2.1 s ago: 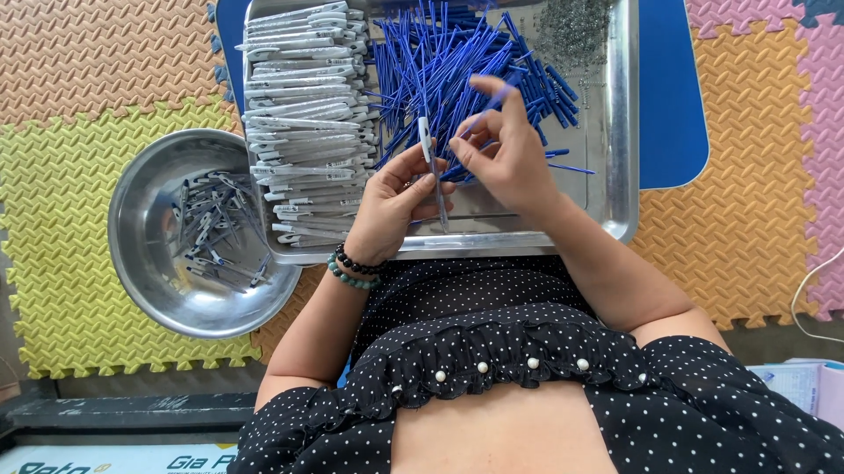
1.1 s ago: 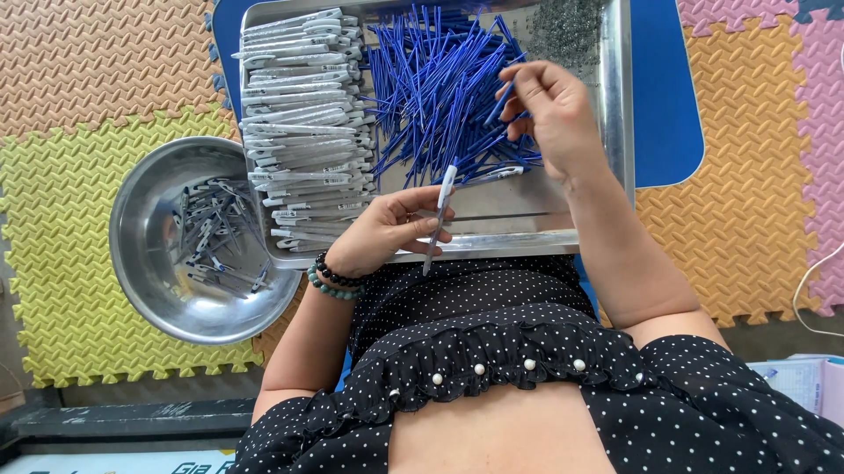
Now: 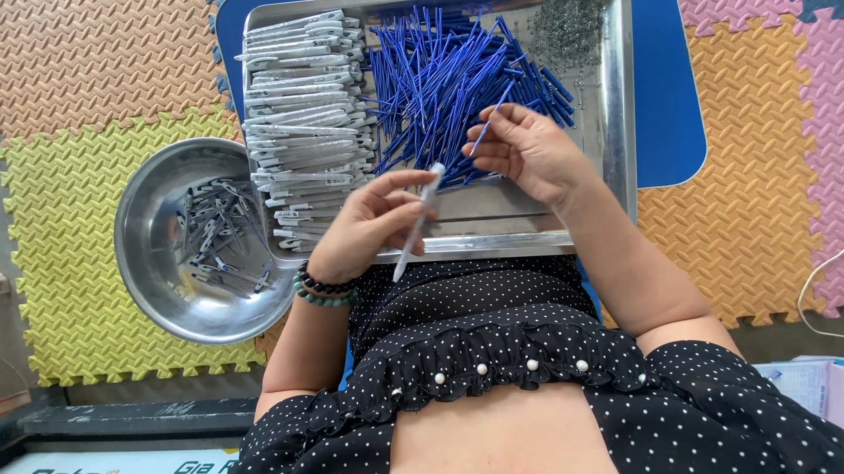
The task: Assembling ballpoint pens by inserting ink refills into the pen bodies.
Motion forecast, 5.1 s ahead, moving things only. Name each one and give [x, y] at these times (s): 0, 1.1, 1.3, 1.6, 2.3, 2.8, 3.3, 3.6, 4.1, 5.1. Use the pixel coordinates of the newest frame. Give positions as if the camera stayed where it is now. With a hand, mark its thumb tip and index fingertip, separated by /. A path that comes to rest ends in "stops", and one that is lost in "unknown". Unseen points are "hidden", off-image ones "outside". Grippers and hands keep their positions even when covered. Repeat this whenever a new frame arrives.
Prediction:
clear pen body with white clip: [485, 179] [485, 179] [485, 179] [488, 179] [443, 176] [445, 176] [445, 173] [437, 180] [457, 204] [444, 227]
blue ink refill: [491, 120] [645, 16] [652, 20] [614, 40] [493, 124] [497, 136] [478, 166] [486, 109] hidden hidden
left hand: [416, 204]/[428, 173] [431, 179]/[434, 176] [480, 190]/[488, 185] [470, 185]/[477, 181] [439, 176]/[445, 144] [440, 178]/[445, 145] [438, 175]/[439, 144] [431, 181]/[437, 147] [453, 208]/[463, 171] [441, 221]/[455, 177]
right hand: [497, 113]/[489, 114] [639, 15]/[641, 8] [641, 21]/[646, 15] [583, 55]/[610, 35] [457, 146]/[473, 131] [449, 160]/[461, 148] [444, 164]/[443, 158] [470, 152]/[497, 69] [465, 138]/[471, 145] [505, 91]/[496, 102]

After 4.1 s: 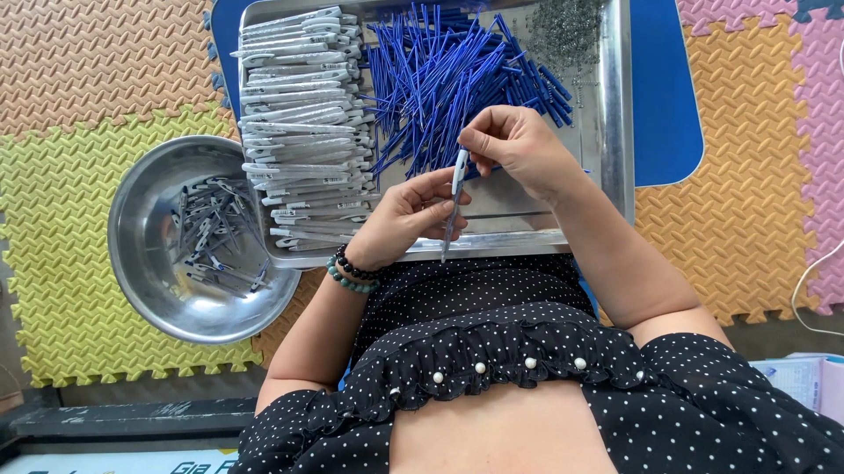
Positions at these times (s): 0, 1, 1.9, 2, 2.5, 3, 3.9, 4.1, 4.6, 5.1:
clear pen body with white clip: [454, 203] [441, 226] [408, 209] [404, 204] [393, 178] [439, 194] [452, 173] [459, 164] [324, 141] hidden
blue ink refill: hidden [478, 138] [457, 172] [454, 176] [452, 192] [500, 140] [477, 149] [476, 145] [461, 189] [541, 77]
left hand: [449, 207]/[460, 170] [437, 220]/[451, 176] [411, 186]/[423, 182] [409, 183]/[420, 181] [408, 181]/[423, 169] [454, 193]/[463, 182] [463, 201]/[453, 193] [470, 194]/[462, 190] [317, 164]/[317, 149] [301, 210]/[304, 197]
right hand: [462, 136]/[467, 144] [502, 90]/[493, 100] [477, 136]/[471, 143] [471, 143]/[465, 150] [451, 165]/[447, 170] [496, 129]/[490, 129] [457, 181]/[454, 155] [455, 171]/[456, 159] [466, 198]/[466, 189] [527, 81]/[535, 80]

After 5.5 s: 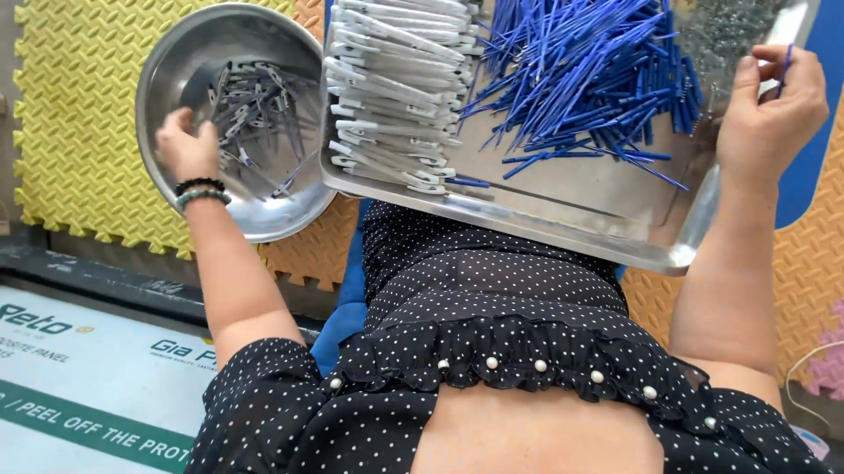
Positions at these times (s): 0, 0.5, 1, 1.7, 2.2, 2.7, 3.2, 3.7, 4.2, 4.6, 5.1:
clear pen body with white clip: hidden hidden hidden hidden [662, 218] [662, 218] [681, 188] [506, 157] [498, 152] stops
bunch of pens: hidden hidden hidden [190, 178] [578, 217] [565, 210] stops
blue ink refill: [785, 68] [754, 90] [723, 77] [726, 77] [733, 74] [693, 112] [738, 169] [650, 68] [572, 106] [562, 121] [558, 140]
left hand: [206, 122]/[188, 106] [274, 147]/[201, 173] [282, 162]/[247, 162] [196, 179]/[189, 167] [529, 213]/[550, 199] [526, 211]/[543, 186] [549, 193]/[560, 172] [510, 157]/[519, 135] [503, 154]/[503, 117] stops
right hand: [752, 57]/[759, 50] [724, 78]/[729, 76] [701, 72]/[707, 68] [706, 70]/[711, 69] [709, 69]/[715, 67] [669, 128]/[677, 124] [724, 191]/[732, 170] [633, 82]/[584, 93] [535, 121]/[542, 108] [514, 138]/[527, 127] [510, 141]/[524, 136]

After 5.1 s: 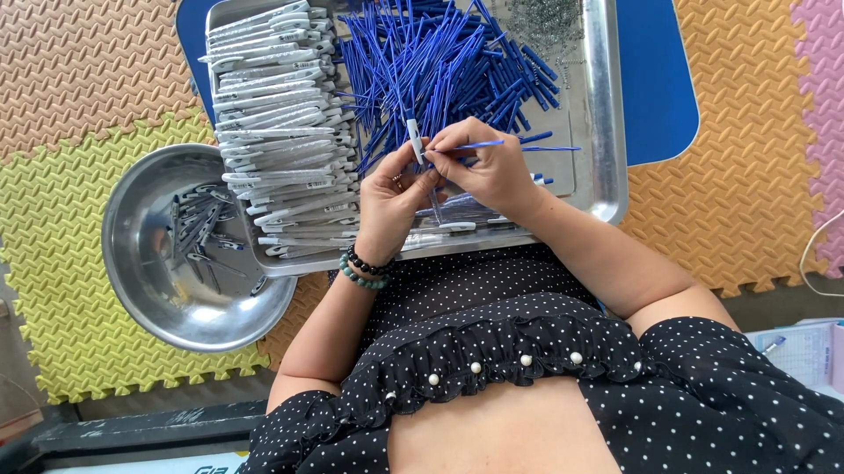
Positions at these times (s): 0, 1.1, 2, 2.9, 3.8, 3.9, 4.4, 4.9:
clear pen body with white clip: [425, 169] [432, 195] [424, 199] [302, 172] hidden hidden hidden hidden
clear pen body with white clip: hidden hidden hidden [492, 189] [492, 189] [492, 189] [500, 181] [428, 161]
blue ink refill: hidden hidden [460, 122] [539, 61] [604, 14] [612, 14] [596, 15] [490, 120]
left hand: [434, 173]/[422, 142] [439, 205]/[442, 169] [425, 197]/[420, 151] [305, 194]/[295, 171] [441, 195]/[444, 186] [478, 198]/[481, 189] [477, 185]/[487, 176] [429, 173]/[422, 123]
right hand: [427, 156]/[437, 150] [459, 109]/[451, 116] [479, 90]/[467, 102] [539, 51]/[535, 46] outside outside [570, 21]/[585, 14] [446, 145]/[457, 128]

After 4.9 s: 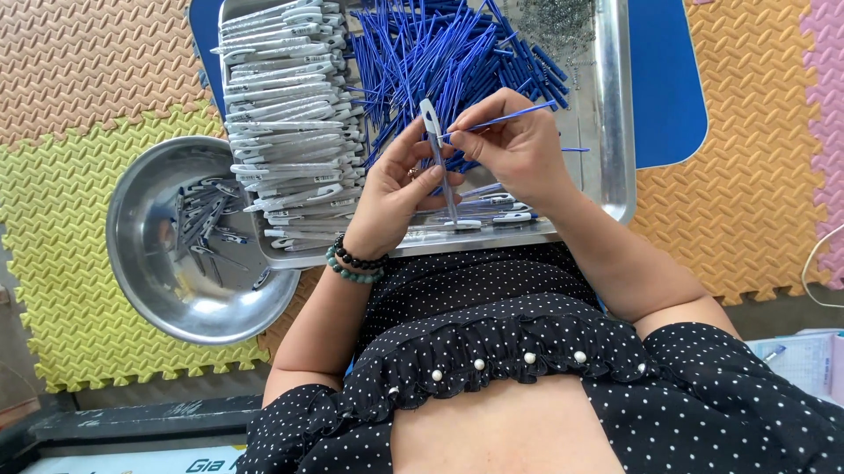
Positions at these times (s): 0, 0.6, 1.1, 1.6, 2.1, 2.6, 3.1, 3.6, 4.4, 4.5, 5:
clear pen body with white clip: [439, 158] [432, 164] [433, 163] [427, 166] [448, 188] [436, 204] [420, 189] [414, 208] [307, 182] [312, 195] [327, 192]
blue ink refill: [501, 120] [490, 133] [482, 149] [483, 97] [495, 98] [508, 99] hidden hidden hidden hidden hidden
blue ink refill: hidden hidden hidden hidden hidden hidden hidden [465, 132] [627, 18] [629, 17] [613, 19]
left hand: [438, 172]/[432, 121] [436, 167]/[431, 118] [438, 166]/[427, 119] [425, 170]/[422, 135] [448, 197]/[453, 160] [437, 209]/[443, 171] [415, 172]/[429, 165] [411, 190]/[424, 186] [295, 189]/[298, 181] [302, 197]/[306, 190] [335, 213]/[333, 205]
right hand: [457, 143]/[468, 127] [441, 150]/[455, 142] [438, 153]/[450, 149] [458, 143]/[481, 51] [456, 127]/[463, 132] [515, 67]/[502, 62] [461, 130]/[442, 131] [474, 125]/[455, 123] [627, 6]/outside [629, 5]/[633, 1] [629, 2]/outside

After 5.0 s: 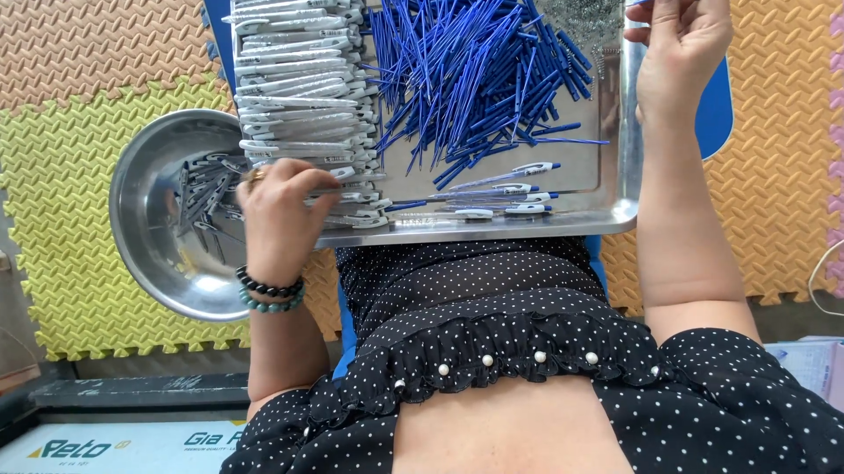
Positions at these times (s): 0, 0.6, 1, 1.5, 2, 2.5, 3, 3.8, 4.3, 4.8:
clear pen body with white clip: [332, 174] [309, 181] hidden hidden hidden hidden hidden hidden hidden hidden
clear pen body with white clip: [443, 215] [456, 214] [351, 176] hidden hidden hidden hidden hidden hidden hidden
clear pen body with white clip: [501, 176] [501, 176] [501, 176] [501, 176] [511, 168] [445, 152] [448, 152] [443, 162] [457, 180] [441, 189]
blue ink refill: [641, 4] [631, 11] [613, 25] [617, 23] [625, 34] [513, 121] [507, 134] [499, 66] hidden hidden
left hand: [340, 197]/[338, 188] [441, 218]/[445, 209] [340, 183]/[351, 171] [428, 180]/[430, 173] [490, 172]/[502, 159] [451, 158]/[443, 111] [456, 158]/[444, 112] [446, 171]/[438, 121] [456, 197]/[462, 148] [443, 199]/[450, 151]
right hand: outside outside [598, 26]/[610, 19] [596, 26]/[607, 19] [570, 48]/[584, 40] [459, 140]/[473, 129] [451, 142]/[464, 134] [474, 119]/[512, 34] [489, 86]/[480, 94] [527, 58]/[526, 55]

